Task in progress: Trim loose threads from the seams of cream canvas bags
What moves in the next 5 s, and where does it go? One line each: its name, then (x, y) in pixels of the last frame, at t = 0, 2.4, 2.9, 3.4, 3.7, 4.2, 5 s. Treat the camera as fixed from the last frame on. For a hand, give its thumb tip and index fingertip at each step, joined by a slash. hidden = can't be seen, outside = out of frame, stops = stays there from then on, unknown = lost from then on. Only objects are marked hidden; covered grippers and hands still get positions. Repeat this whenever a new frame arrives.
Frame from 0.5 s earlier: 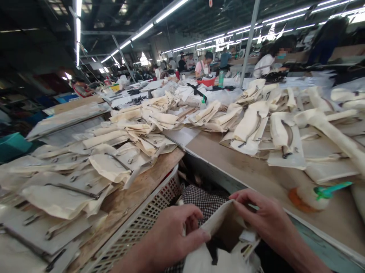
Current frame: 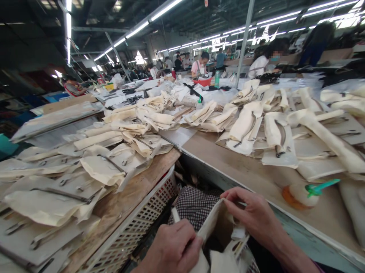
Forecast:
cream canvas bag: (220, 241) (205, 244) (210, 262) (223, 262) (227, 268) (227, 261) (224, 258)
left hand: (193, 237)/(190, 252) (180, 208)/(186, 210) (208, 237)/(213, 229) (216, 224)/(214, 233) (222, 235)/(226, 234) (232, 225)/(226, 230) (242, 223)/(237, 222)

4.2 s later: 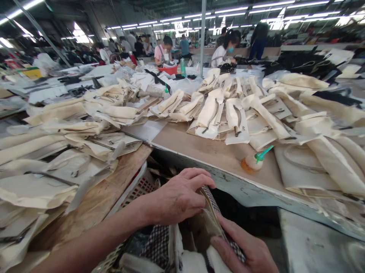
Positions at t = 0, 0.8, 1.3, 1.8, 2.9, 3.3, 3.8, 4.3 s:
cream canvas bag: (200, 239) (198, 237) (199, 237) (199, 237) (190, 225) (188, 226) (187, 222) (188, 222)
left hand: (202, 205)/(197, 212) (211, 201)/(207, 201) (202, 204)/(197, 208) (203, 202)/(198, 205) (186, 201)/(186, 202) (188, 199)/(189, 203) (184, 197)/(184, 203) (188, 193)/(190, 201)
right hand: (218, 242)/(209, 215) (222, 228)/(214, 215) (214, 219)/(206, 222) (208, 209)/(211, 226) (203, 206)/(198, 209) (199, 202)/(198, 206) (200, 200)/(200, 206) (203, 198)/(199, 203)

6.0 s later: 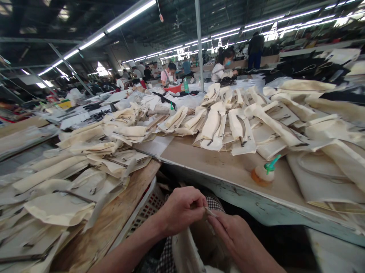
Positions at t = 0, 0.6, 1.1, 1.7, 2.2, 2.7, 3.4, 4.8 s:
cream canvas bag: (201, 246) (200, 250) (205, 252) (206, 250) (202, 250) (199, 251) (190, 245) (188, 243)
left hand: (200, 211)/(200, 215) (201, 209)/(202, 214) (203, 211)/(204, 215) (203, 211)/(205, 214) (204, 211)/(205, 215) (201, 211)/(202, 217) (178, 234)/(187, 208) (178, 218)/(179, 224)
right hand: (211, 217)/(205, 227) (218, 225)/(214, 230) (226, 230)/(222, 224) (222, 223)/(238, 229) (212, 214)/(216, 227) (203, 221)/(210, 221) (195, 217)/(201, 230) (196, 215)/(189, 215)

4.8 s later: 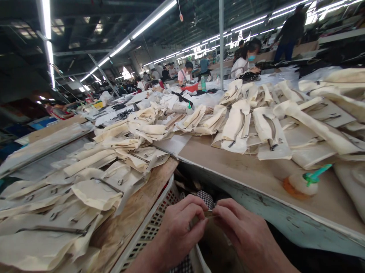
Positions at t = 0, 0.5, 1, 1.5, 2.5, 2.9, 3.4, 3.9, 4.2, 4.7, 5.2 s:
cream canvas bag: (214, 249) (211, 244) (211, 245) (213, 245) (213, 251) (211, 249) (203, 242) (200, 239) (199, 237) (201, 238) (203, 237)
left hand: (201, 219)/(204, 226) (198, 219)/(200, 226) (200, 216)/(203, 222) (203, 213)/(205, 221) (206, 217)/(209, 224) (203, 211)/(207, 217) (188, 224)/(190, 215) (185, 216)/(187, 218) (186, 214)/(186, 216) (190, 220)/(194, 212) (199, 214)/(197, 214)
right hand: (221, 220)/(213, 219) (217, 217)/(214, 223) (220, 215)/(214, 222) (221, 215)/(215, 220) (225, 215)/(215, 218) (220, 209)/(215, 219) (212, 209)/(207, 216) (211, 211)/(203, 217) (210, 210)/(204, 216) (210, 211)/(202, 216) (212, 209)/(205, 214)

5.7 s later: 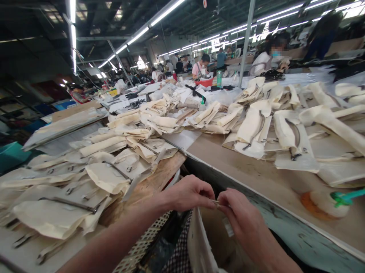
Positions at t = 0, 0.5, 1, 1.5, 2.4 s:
cream canvas bag: (214, 241) (217, 216) (212, 206) (208, 230) (208, 239)
left hand: (218, 208)/(214, 206) (204, 186)/(206, 193) (201, 184)/(201, 187) (215, 206)/(206, 204) (210, 212)/(210, 211)
right hand: (225, 204)/(222, 212) (218, 187)/(217, 191) (212, 183)/(211, 186) (216, 202)/(211, 207) (221, 221)/(215, 213)

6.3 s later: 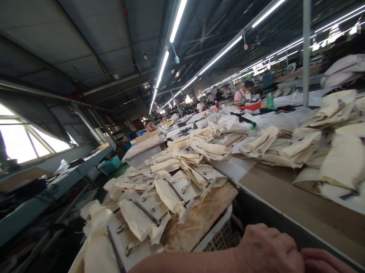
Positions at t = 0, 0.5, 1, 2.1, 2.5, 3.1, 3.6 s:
left hand: (300, 263)/(291, 262) (277, 249)/(286, 248) (281, 262)/(299, 268) (290, 264)/(301, 272) (291, 258)/(302, 269) (282, 258)/(285, 266) (299, 269)/(285, 244)

